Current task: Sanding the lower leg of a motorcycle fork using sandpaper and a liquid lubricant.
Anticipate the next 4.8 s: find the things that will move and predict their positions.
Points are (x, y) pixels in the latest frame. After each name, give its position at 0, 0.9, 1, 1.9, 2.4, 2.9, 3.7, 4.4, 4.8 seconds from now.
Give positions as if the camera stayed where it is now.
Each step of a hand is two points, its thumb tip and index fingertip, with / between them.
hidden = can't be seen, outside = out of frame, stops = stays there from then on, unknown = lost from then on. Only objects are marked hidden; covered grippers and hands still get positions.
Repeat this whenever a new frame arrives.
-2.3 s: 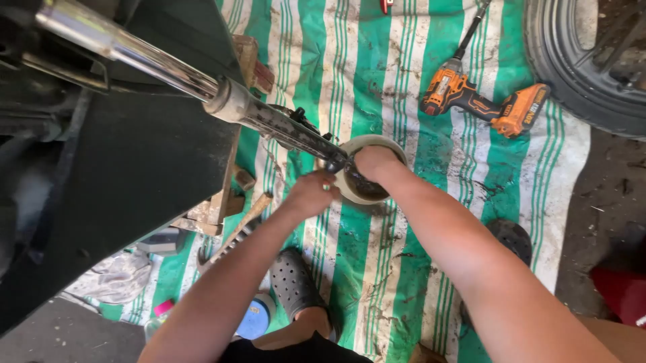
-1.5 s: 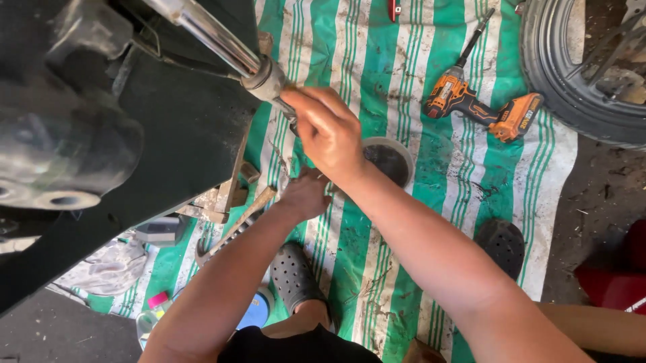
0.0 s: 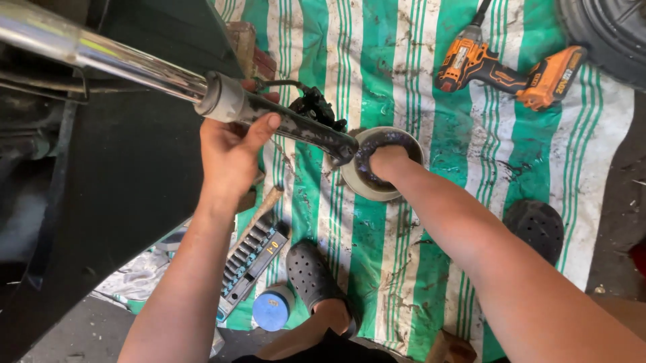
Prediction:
motorcycle fork leg: (273, 118) (312, 119) (310, 121) (325, 113) (329, 108) (330, 106) (339, 122) (328, 126) (334, 120)
small piece of sandpaper: hidden (334, 106) (330, 113) (326, 102) (307, 121) hidden hidden hidden hidden
left hand: (279, 119)/(257, 85) (262, 97)/(324, 81) (274, 99)/(330, 85) (247, 104)/(325, 73) (257, 101)/(329, 82) (262, 99)/(309, 53) (255, 105)/(348, 87) (281, 99)/(337, 70) (283, 98)/(335, 73)
right hand: (380, 166)/(384, 174) (310, 192)/(336, 122) (319, 197)/(333, 128) (317, 164)/(310, 79) (343, 203)/(317, 105) (322, 144)/(308, 58) (400, 218)/(383, 215) (370, 175)/(371, 174) (408, 166)/(381, 151)

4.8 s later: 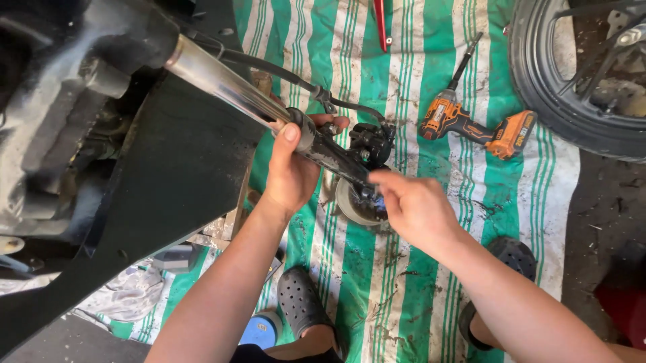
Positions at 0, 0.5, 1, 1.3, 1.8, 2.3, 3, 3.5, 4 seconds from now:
small piece of sandpaper: hidden hidden (302, 148) (306, 140) hidden hidden hidden hidden (367, 221)
left hand: (293, 130)/(332, 116) (297, 129)/(316, 115) (300, 121)/(325, 131) (294, 122)/(326, 117) (292, 123)/(307, 115) (295, 124)/(311, 105) (289, 138)/(334, 123) (281, 130)/(325, 115) (279, 124)/(318, 111)
right hand: (387, 193)/(366, 180) (288, 192)/(320, 109) (274, 224)/(314, 134) (271, 225)/(310, 134) (282, 190)/(313, 108) (289, 182)/(308, 106) (355, 224)/(338, 217) (368, 211)/(372, 219) (373, 224)/(359, 230)

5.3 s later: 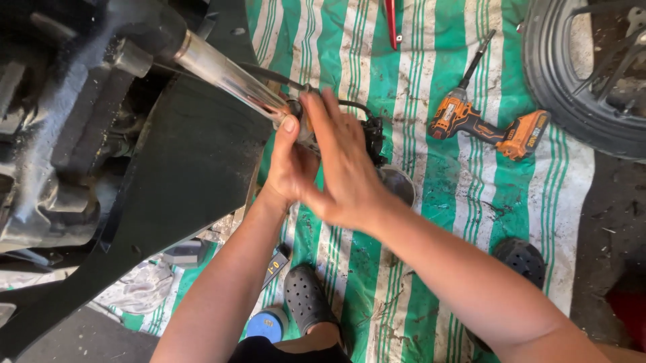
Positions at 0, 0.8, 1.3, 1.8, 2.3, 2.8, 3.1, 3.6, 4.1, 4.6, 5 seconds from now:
motorcycle fork leg: (325, 143) (322, 137) (328, 142) (326, 141) (324, 138) (323, 136) (322, 135) (320, 138) (307, 132) (301, 134) (299, 136)
small piece of sandpaper: (308, 111) (311, 135) (330, 142) (348, 150) (364, 156) (311, 119) (309, 118) (304, 122) (299, 125) (295, 128) hidden
left hand: (295, 120)/(314, 103) (289, 117)/(327, 105) (289, 118)/(328, 104) (285, 117)/(325, 101) (288, 111)/(324, 100) (293, 113)/(329, 105) (289, 113)/(329, 102) (282, 114)/(318, 101) (269, 114)/(299, 94) (256, 114)/(292, 99) (260, 117)/(284, 96)
right hand: (285, 176)/(307, 97) (310, 158)/(314, 121) (390, 226)/(381, 229) (375, 190)/(377, 201) (369, 149)/(355, 147) (304, 178)/(315, 127) (313, 138)/(316, 110) (390, 207)/(396, 215) (384, 204)/(378, 208) (281, 164)/(293, 114) (292, 187)/(313, 136)

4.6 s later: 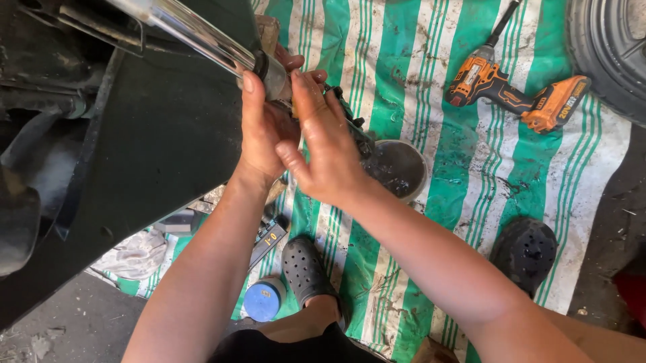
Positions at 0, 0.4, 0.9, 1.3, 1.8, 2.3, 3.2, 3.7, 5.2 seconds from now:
motorcycle fork leg: (306, 107) (304, 109) (307, 107) (309, 109) (312, 109) (313, 115) (309, 117) (303, 118) (322, 111)
small piece of sandpaper: (298, 99) hidden hidden hidden hidden (363, 144) (325, 123) (332, 130) (395, 166)
left hand: (249, 80)/(296, 61) (254, 84)/(285, 56) (256, 81)/(290, 59) (256, 83)/(291, 64) (257, 89)/(302, 68) (271, 92)/(302, 73) (266, 100)/(299, 85) (262, 101)/(303, 82) (324, 123)/(316, 71)
right hand: (280, 144)/(297, 81) (293, 170)/(320, 108) (295, 173)/(315, 116) (345, 184)/(353, 137) (352, 181)/(355, 132) (356, 172)/(365, 138) (297, 181)/(327, 121) (309, 182)/(333, 125) (391, 170)/(390, 160)

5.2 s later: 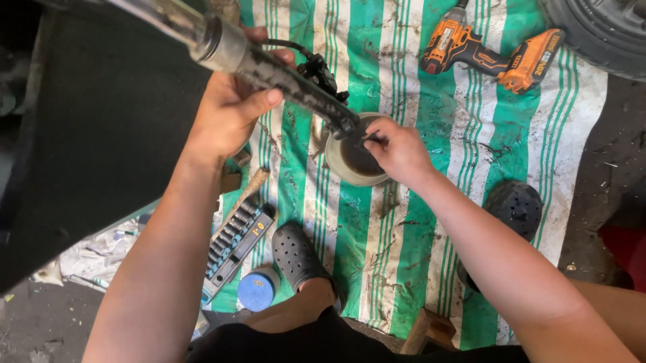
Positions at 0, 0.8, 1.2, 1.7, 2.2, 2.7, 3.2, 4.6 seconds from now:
motorcycle fork leg: (278, 81) (270, 95) (264, 97) (263, 96) (262, 96) (262, 97) (274, 90) (276, 82)
small piece of sandpaper: (371, 138) (295, 123) (280, 101) (278, 101) (281, 99) (281, 109) (269, 105) (263, 99)
left hand: (281, 94)/(265, 37) (257, 72)/(220, 101) (256, 76)/(240, 90) (257, 74)/(239, 91) (255, 76)/(248, 79) (252, 78)/(246, 69) (270, 114)/(262, 95) (271, 107)/(278, 107)
right hand: (367, 143)/(366, 133) (325, 159)/(295, 126) (314, 150)/(279, 101) (309, 151)/(278, 102) (307, 152)/(282, 100) (306, 153)/(283, 110) (318, 127)/(320, 96) (308, 129)/(333, 121)

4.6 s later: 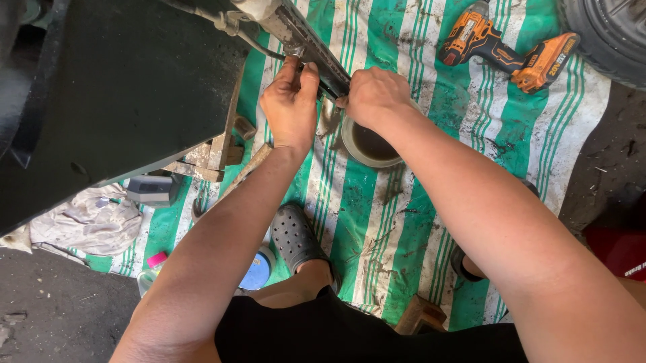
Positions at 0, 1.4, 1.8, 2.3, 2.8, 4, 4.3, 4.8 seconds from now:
left hand: (309, 66)/(310, 70) (309, 66)/(300, 55) (310, 72)/(297, 56) (310, 67)/(303, 55) (311, 64)/(299, 59) stops

